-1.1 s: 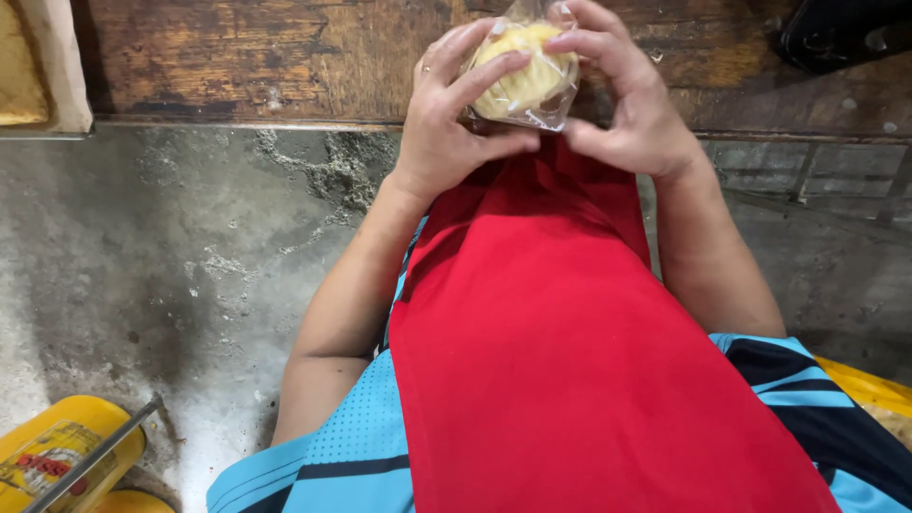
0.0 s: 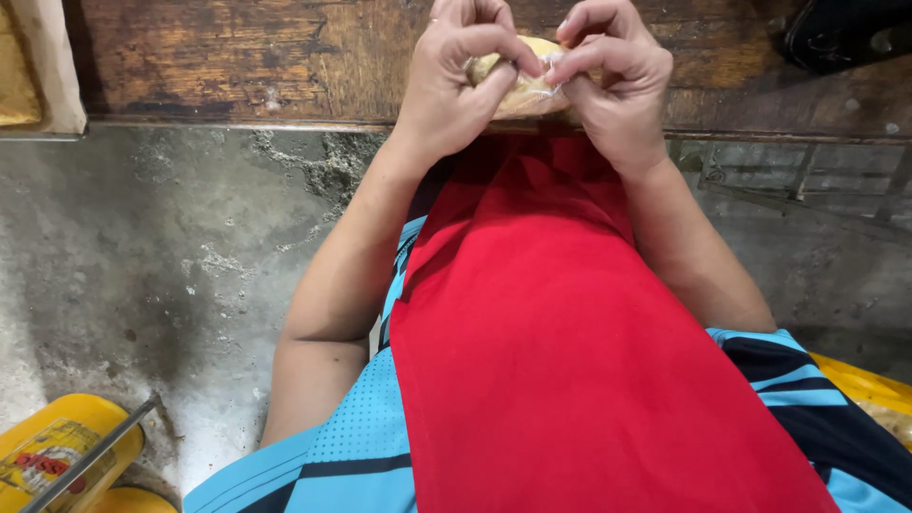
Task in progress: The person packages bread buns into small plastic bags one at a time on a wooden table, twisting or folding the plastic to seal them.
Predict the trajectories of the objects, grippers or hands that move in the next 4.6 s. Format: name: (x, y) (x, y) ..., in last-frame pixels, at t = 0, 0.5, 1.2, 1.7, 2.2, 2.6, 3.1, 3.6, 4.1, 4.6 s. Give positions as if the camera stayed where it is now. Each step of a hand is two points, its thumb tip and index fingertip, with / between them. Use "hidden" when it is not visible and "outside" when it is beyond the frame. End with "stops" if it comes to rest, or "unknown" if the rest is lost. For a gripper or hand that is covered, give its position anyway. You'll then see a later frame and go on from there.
yellow bun in clear plastic bag: (522, 77) (543, 61) (520, 46) (536, 44) (534, 50) (532, 52) outside hidden hidden hidden
left hand: (509, 75)/(524, 68) (531, 102)/(550, 74) (525, 89)/(527, 71) (539, 89)/(544, 74) (536, 95)/(547, 41) (521, 91)/(524, 38) (448, 37)/(422, 6) outside outside (470, 48)/outside
right hand: (553, 71)/(553, 75) (738, 65)/(734, 46) (909, 83)/outside (626, 82)/(627, 96) (560, 68)/(569, 83) (547, 88)/(619, 4) outside outside outside (466, 61)/(466, 42)

